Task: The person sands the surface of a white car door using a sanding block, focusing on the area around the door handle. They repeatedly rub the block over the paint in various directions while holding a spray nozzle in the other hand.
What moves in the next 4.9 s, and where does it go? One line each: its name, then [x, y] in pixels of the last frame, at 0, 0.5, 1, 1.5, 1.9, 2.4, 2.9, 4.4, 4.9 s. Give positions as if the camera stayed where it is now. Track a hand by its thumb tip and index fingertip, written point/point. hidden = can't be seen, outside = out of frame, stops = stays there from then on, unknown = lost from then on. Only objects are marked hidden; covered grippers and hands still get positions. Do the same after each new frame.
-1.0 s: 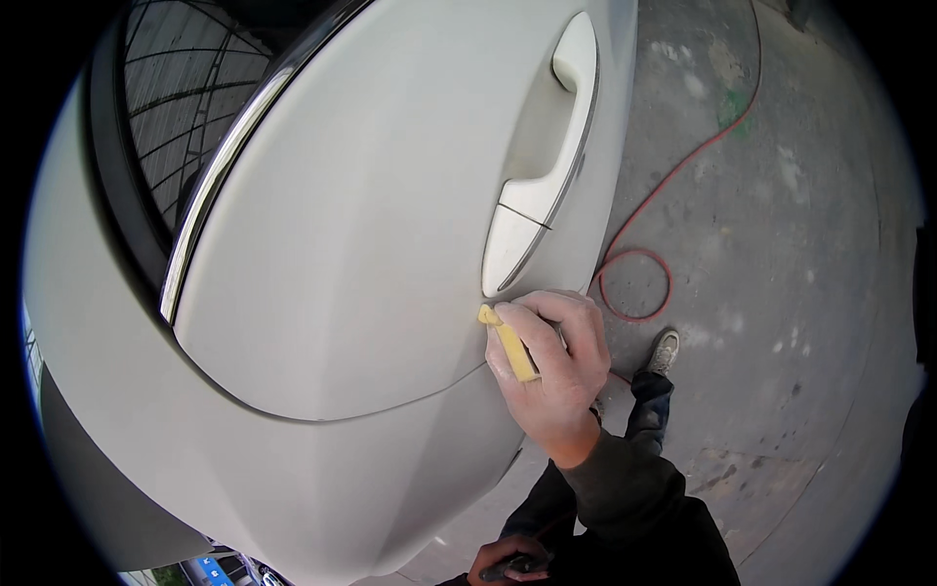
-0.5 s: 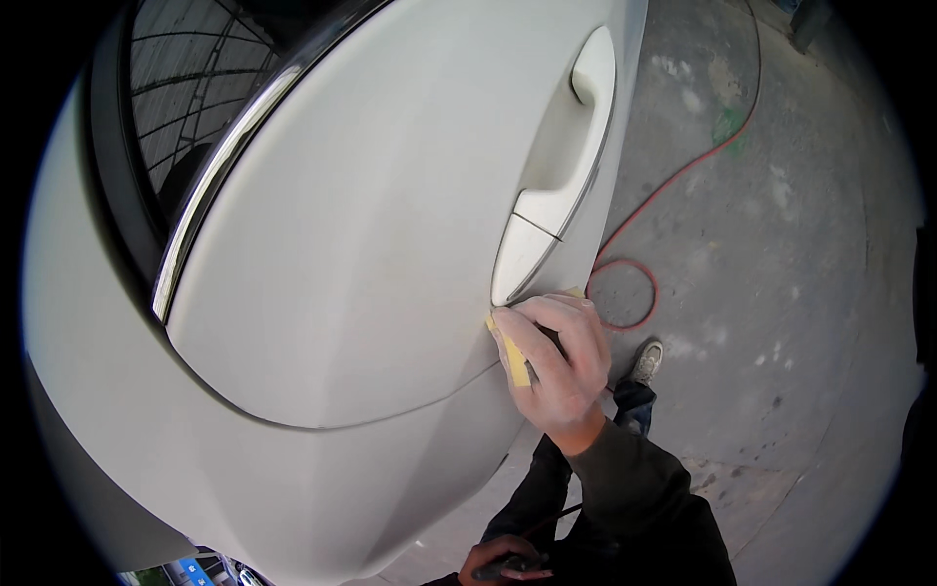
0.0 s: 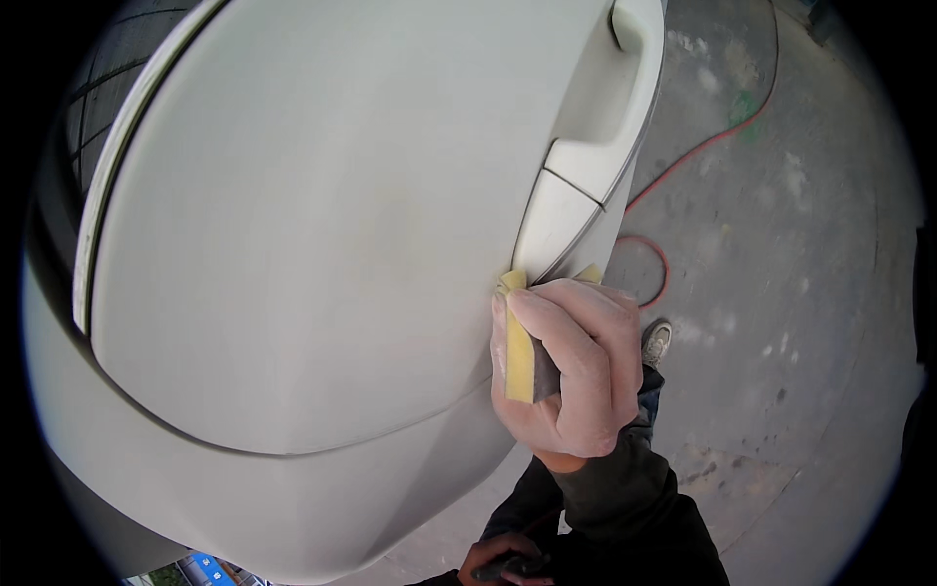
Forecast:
yellow and gray sanding sponge: [526, 343] [526, 331] [535, 330] [615, 332] [708, 346] [713, 226] [710, 91] outside [792, 2]
air spray nozzle with red hose: [512, 565] [511, 568] [506, 573] [511, 563] [540, 562] [559, 554] [567, 554] outside outside
left hand: [538, 564]/[532, 549] [532, 579]/[529, 553] [519, 585]/[523, 557] [544, 569]/[541, 554] [568, 557]/[570, 544] [580, 547]/[583, 524] [608, 535]/[596, 507] [631, 578]/[628, 559] [622, 581]/[616, 572]
right hand: [508, 303]/[525, 289] [513, 323]/[514, 273] [518, 292]/[529, 287] [623, 325]/[630, 302] [718, 335]/[729, 291] [684, 274]/[626, 210] [659, 18]/[669, 43] outside outside

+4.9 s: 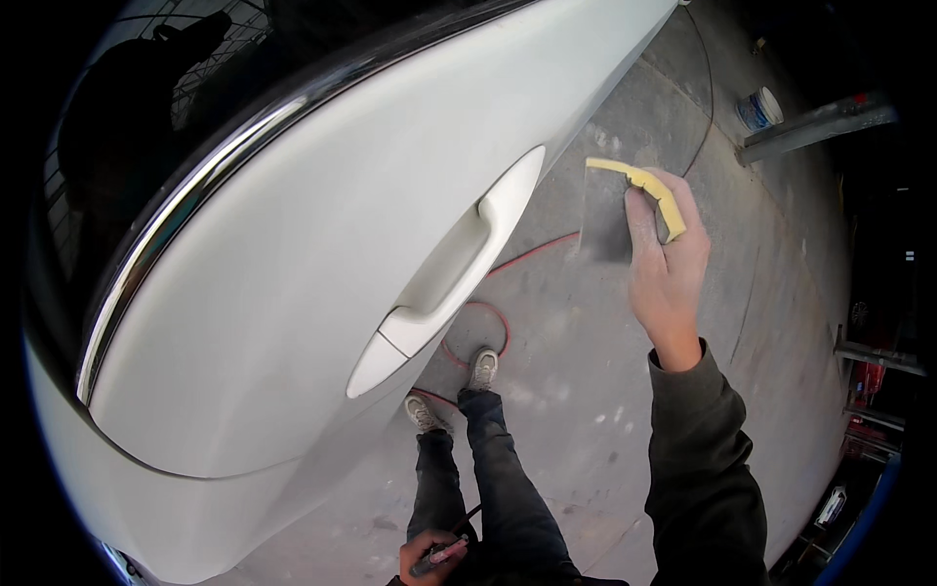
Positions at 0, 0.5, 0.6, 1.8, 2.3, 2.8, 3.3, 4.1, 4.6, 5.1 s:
yellow and gray sanding sponge: [621, 208] [521, 292] [512, 296] [427, 354] [415, 359] [451, 353] [445, 296] [474, 360] [455, 340] [455, 321]
air spray nozzle with red hose: [438, 555] [435, 557] [437, 561] [446, 530] [413, 545] [390, 556] [374, 541] [458, 478] [427, 450] [439, 459]
left hand: [466, 546]/[460, 537] [461, 555]/[451, 547] [463, 556]/[453, 548] [461, 531]/[456, 522] [436, 545]/[429, 536] [413, 550]/[409, 542] [396, 539]/[394, 531] [481, 466]/[477, 470] [425, 433]/[422, 432] [429, 445]/[432, 441]
right hand: [612, 200]/[613, 180] [493, 251]/[498, 251] [484, 263]/[494, 260] [417, 315]/[429, 313] [400, 345]/[418, 344] [444, 330]/[453, 321] [420, 305]/[462, 265] [478, 348]/[495, 295] [456, 325]/[444, 320] [467, 316]/[450, 329]

